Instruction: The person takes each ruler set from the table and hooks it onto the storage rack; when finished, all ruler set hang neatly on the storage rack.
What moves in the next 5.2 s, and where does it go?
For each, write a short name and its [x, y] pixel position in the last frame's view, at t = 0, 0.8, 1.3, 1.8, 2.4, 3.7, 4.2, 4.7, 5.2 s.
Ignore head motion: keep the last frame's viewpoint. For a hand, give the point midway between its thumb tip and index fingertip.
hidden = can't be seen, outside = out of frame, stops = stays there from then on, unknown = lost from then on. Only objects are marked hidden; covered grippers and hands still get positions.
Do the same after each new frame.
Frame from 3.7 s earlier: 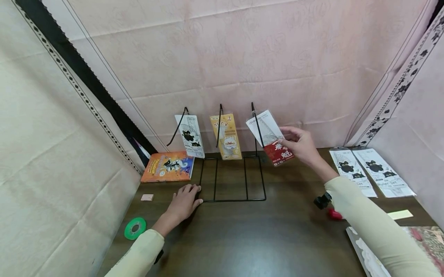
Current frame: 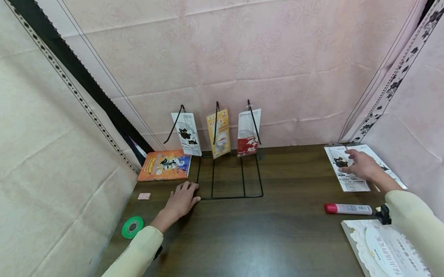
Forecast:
white ruler set packet with black cartoon: [345, 168] [345, 168] [346, 168] [345, 168] [344, 167] [341, 168] [336, 169] [324, 169] [313, 167]
right hand: [340, 160] [339, 162] [346, 164] [347, 162] [344, 164] [342, 164] [336, 162] [323, 162] [312, 161]

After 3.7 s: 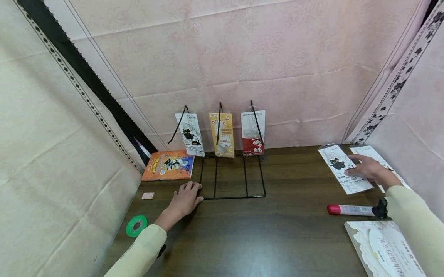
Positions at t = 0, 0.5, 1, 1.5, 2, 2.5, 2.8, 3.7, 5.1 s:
white ruler set packet with black cartoon: [343, 168] [338, 169] [325, 169] [313, 167] [296, 163] [271, 165] [259, 164] [230, 169] [199, 161]
right hand: [345, 165] [339, 163] [326, 163] [315, 161] [299, 159] [277, 161] [266, 161] [238, 166] [211, 160]

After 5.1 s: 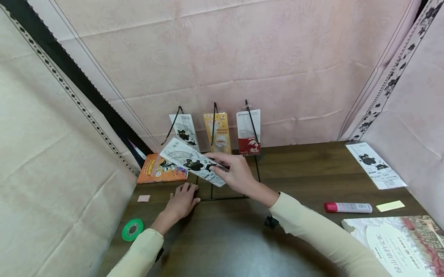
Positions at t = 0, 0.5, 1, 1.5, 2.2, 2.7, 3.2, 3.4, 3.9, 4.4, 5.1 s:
white ruler set packet with black cartoon: [194, 162] [195, 159] [197, 154] [199, 146] [197, 145] [197, 146] [196, 147] [193, 147] [186, 143] stops
right hand: [206, 161] [206, 158] [207, 152] [206, 145] [205, 145] [204, 147] [203, 152] [203, 155] [212, 168] [239, 184] [292, 162]

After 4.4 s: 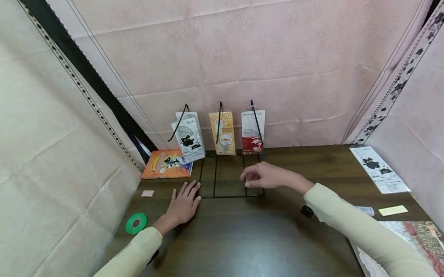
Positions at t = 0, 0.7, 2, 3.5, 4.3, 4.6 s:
white ruler set packet with black cartoon: [378, 168] [378, 168] [378, 168] [364, 167] [358, 165] [357, 163]
right hand: [242, 183] [295, 163] [370, 164] [366, 164] [364, 158] [362, 155]

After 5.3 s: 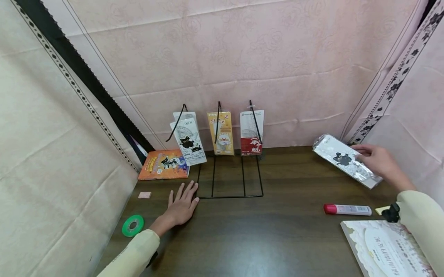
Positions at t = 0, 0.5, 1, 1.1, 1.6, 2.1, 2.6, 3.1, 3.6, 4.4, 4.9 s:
white ruler set packet with black cartoon: [348, 161] [328, 158] [305, 158] [303, 159] [291, 159] [271, 157] [256, 157] [246, 157] [243, 156] [241, 147] [238, 145]
right hand: [350, 151] [332, 149] [309, 150] [307, 151] [296, 151] [278, 150] [265, 151] [257, 153] [255, 152] [251, 145] [248, 142]

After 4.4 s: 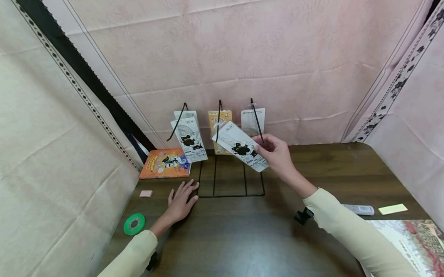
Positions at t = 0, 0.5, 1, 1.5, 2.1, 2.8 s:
white ruler set packet with black cartoon: [242, 146] [239, 144] [233, 144] [224, 143] stops
right hand: [252, 144] [249, 141] [241, 143] [232, 145] [235, 148] [258, 150]

